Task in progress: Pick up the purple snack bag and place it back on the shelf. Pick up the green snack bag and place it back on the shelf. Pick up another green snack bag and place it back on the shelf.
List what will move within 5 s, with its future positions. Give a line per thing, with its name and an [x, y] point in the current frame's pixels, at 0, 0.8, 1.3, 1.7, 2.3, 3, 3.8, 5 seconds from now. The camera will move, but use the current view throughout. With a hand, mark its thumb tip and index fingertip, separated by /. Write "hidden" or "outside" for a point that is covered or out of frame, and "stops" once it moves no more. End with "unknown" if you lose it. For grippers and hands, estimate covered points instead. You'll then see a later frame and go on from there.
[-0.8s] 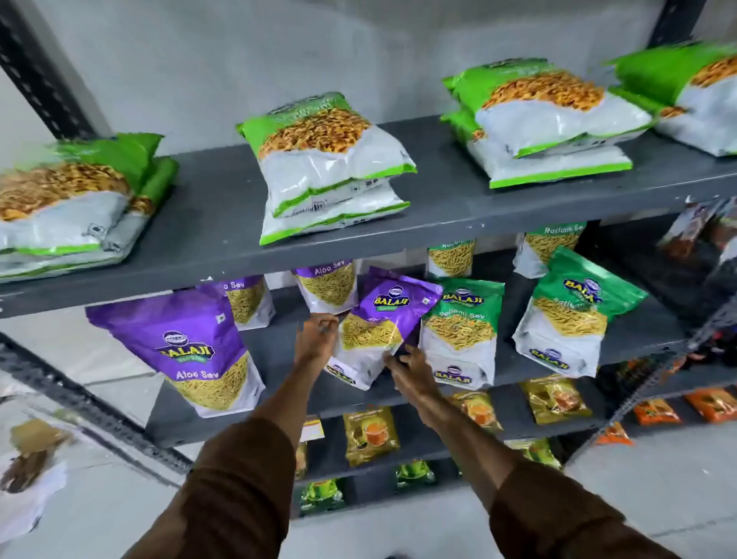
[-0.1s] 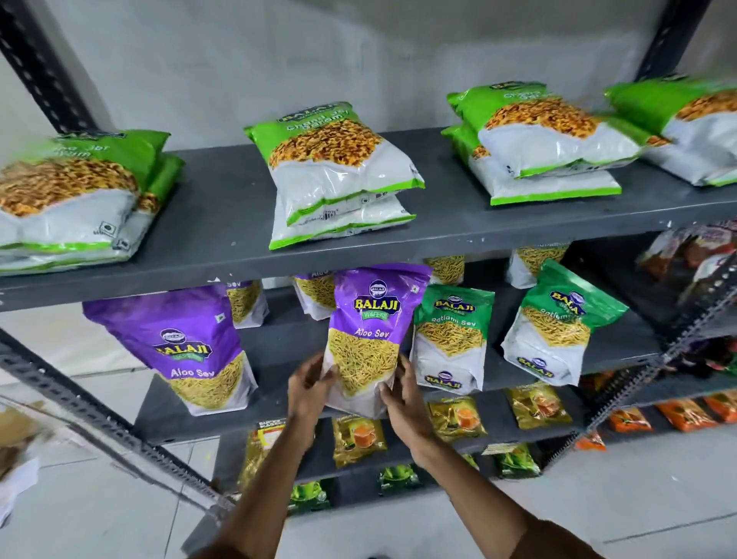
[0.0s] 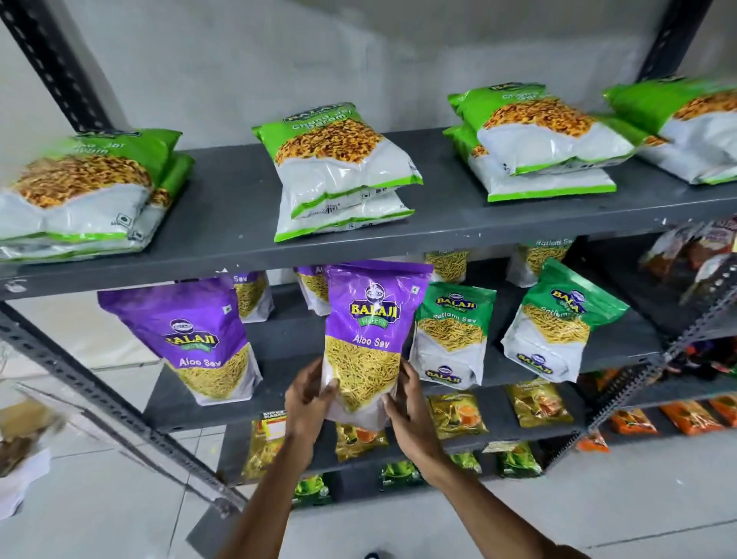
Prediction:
purple Aloo Sev snack bag: [367, 341] [346, 335] [345, 329] stops
green Ratlami Sev snack bag: [450, 334] [450, 334] [450, 334] [446, 333] [475, 355] [490, 344] [476, 304] [476, 304]
green Ratlami Sev snack bag: [557, 320] [557, 320] [557, 320] [557, 320] [557, 320] [557, 320] [557, 320] [695, 352]
left hand: [335, 388]/[327, 368] [336, 378]/[318, 349] [336, 361]/[316, 330] [419, 343]/[413, 326] [471, 410]/[456, 401] [495, 411]/[472, 373] [463, 331]/[426, 311] [698, 420]/[650, 393]
right hand: [378, 393]/[398, 362] [384, 372]/[381, 331] [371, 355]/[375, 318] [449, 335]/[478, 316] [515, 415]/[523, 375] [529, 399]/[537, 354] [489, 331]/[510, 293] outside

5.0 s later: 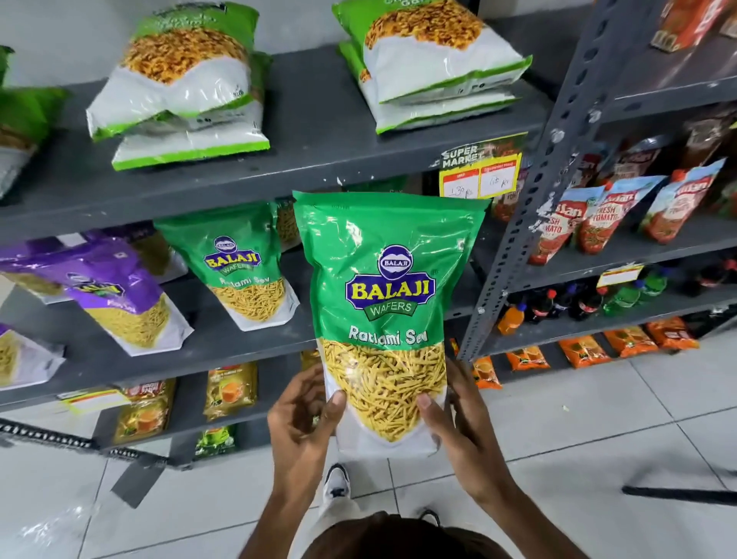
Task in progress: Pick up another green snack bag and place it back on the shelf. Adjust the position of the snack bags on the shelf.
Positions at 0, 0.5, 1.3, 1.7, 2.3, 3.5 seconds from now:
green Ratlami Sev snack bag: [386, 323] [382, 304] [400, 257] stops
left hand: [344, 397]/[331, 368] [355, 349]/[347, 328] [389, 292]/[372, 270] [382, 292]/[369, 271] [246, 296]/[205, 297] [101, 321]/[74, 313]
right hand: [418, 397]/[417, 353] [402, 338]/[407, 313] [416, 291]/[427, 266] [402, 294]/[417, 272] [285, 305]/[297, 274] [144, 322]/[159, 300]

